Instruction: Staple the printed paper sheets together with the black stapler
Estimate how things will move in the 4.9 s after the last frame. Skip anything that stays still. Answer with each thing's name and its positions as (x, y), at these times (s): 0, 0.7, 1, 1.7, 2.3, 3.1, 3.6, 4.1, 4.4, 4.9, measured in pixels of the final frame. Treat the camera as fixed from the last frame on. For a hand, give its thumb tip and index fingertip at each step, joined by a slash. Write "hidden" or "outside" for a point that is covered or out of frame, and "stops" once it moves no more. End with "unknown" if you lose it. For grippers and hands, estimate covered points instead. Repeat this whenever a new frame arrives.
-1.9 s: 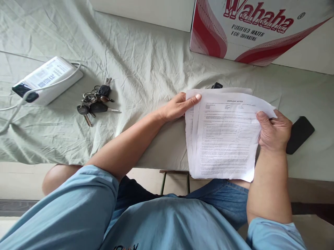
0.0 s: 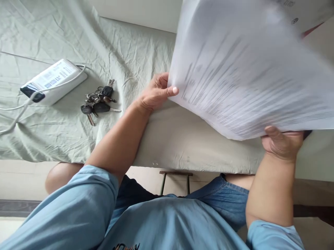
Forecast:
stack of printed paper sheets: (243, 73) (240, 93) (242, 114) (211, 143) (215, 151) (221, 149) (222, 150) (224, 151) (227, 162) (219, 132)
black stapler: (214, 87) (214, 87) (214, 87) (214, 87) (214, 87) (211, 98) stops
left hand: (178, 88)/(186, 87) (189, 109)/(190, 96) (189, 107)/(185, 101) (194, 118)/(185, 119) (196, 112)/(200, 108) (195, 110)/(206, 100) (196, 110)/(210, 111) (195, 110)/(210, 112) (202, 104)/(206, 104) (207, 110)/(195, 110)
right hand: (258, 130)/(286, 101) (246, 130)/(265, 108) (246, 127)/(254, 118) (276, 122)/(251, 109) (226, 125)/(230, 127) (234, 123)/(238, 123) (235, 123)/(240, 125) (235, 124)/(234, 126) (239, 133)/(241, 134) (245, 112)/(247, 111)

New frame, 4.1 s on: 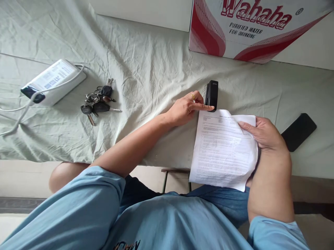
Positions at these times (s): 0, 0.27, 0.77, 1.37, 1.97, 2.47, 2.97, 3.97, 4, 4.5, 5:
stack of printed paper sheets: (224, 149) (227, 160) (219, 130) (220, 120) (220, 120) (216, 121) (214, 118) (211, 121) (211, 121) (210, 118) (210, 117)
black stapler: (211, 96) (215, 87) stops
left hand: (195, 108)/(210, 109) (201, 102)/(205, 101) (206, 108)/(195, 108) (188, 79)/(195, 96) (199, 91)/(195, 103) (194, 86)/(194, 100) (188, 77)/(196, 96) (188, 77)/(201, 92) (189, 77)/(201, 92) (188, 77)/(199, 92) (190, 79)/(201, 93)
right hand: (235, 122)/(235, 123) (240, 131)/(242, 131) (246, 109)/(248, 108) (254, 111)/(259, 109) (259, 105)/(261, 112) (244, 109)/(253, 108) (246, 106)/(257, 111) (240, 109)/(248, 114) (240, 109)/(248, 114) (247, 105)/(250, 113) (244, 106)/(246, 107)

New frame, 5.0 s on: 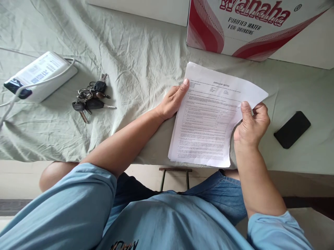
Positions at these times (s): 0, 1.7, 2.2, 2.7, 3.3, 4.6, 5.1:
stack of printed paper sheets: (209, 115) (240, 89) (239, 91) (217, 135) (217, 156) (223, 150) (222, 145)
black stapler: hidden hidden hidden (212, 87) (212, 87) (209, 94) (208, 94)
left hand: (188, 74)/(199, 89) (188, 103)/(182, 95) (194, 106)/(190, 94) (196, 117)/(183, 114) (195, 117)/(198, 115) (193, 107)/(211, 103) (204, 93)/(200, 108)
right hand: (242, 103)/(244, 104) (258, 138)/(276, 110) unknown

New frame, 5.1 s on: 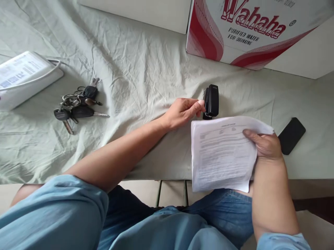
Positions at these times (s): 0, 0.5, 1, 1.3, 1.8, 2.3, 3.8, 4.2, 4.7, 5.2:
stack of printed paper sheets: (225, 153) (222, 144) (222, 142) (222, 144) (224, 141) (219, 140) (217, 140) (230, 76) (252, 118) (260, 105)
black stapler: (211, 101) (211, 90) stops
right hand: (240, 131)/(241, 128) (245, 116)/(249, 115) (255, 114)/(258, 112) (254, 115)/(258, 113) (265, 112)/(270, 110) (253, 115)/(261, 114) (249, 112)/(259, 109) (274, 127)/(253, 110) unknown

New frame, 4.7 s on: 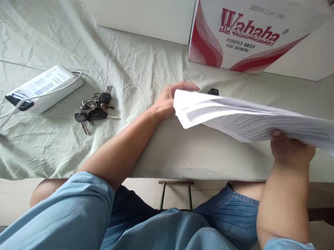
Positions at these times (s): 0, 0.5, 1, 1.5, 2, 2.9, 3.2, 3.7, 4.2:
stack of printed paper sheets: (250, 118) (258, 106) (224, 158) (223, 163) (225, 161) (231, 167) (231, 167) stops
black stapler: (213, 92) (213, 92) (213, 92) (213, 92) (212, 103) stops
left hand: (197, 100)/(197, 96) (202, 104)/(192, 106) (205, 124)/(190, 125) (202, 128)/(206, 125) (193, 113)/(213, 110) (202, 118)/(211, 103) (203, 119)/(211, 117) (194, 112)/(213, 105) (193, 115)/(211, 117)

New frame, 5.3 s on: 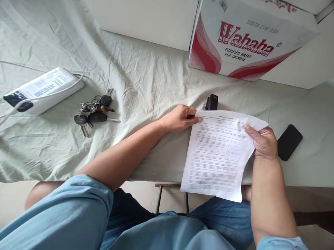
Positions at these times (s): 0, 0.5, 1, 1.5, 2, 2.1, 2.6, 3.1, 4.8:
stack of printed paper sheets: (219, 154) (218, 144) (216, 143) (218, 141) (215, 142) (215, 142) (212, 142) (211, 141) (243, 100)
left hand: (208, 120)/(193, 123) (203, 102)/(190, 117) (205, 106)/(196, 119) (202, 102)/(193, 118) (199, 96)/(191, 117) (197, 95)/(193, 117) (196, 95)/(196, 117) (197, 94)/(194, 118) (195, 99)/(190, 104)
right hand: (242, 125)/(244, 123) (248, 121)/(254, 122) (252, 119)/(255, 120) (258, 119)/(264, 122) (247, 119)/(257, 121) (247, 118)/(257, 121) (243, 119)/(251, 122) (243, 117)/(250, 121) (245, 139)/(254, 125)

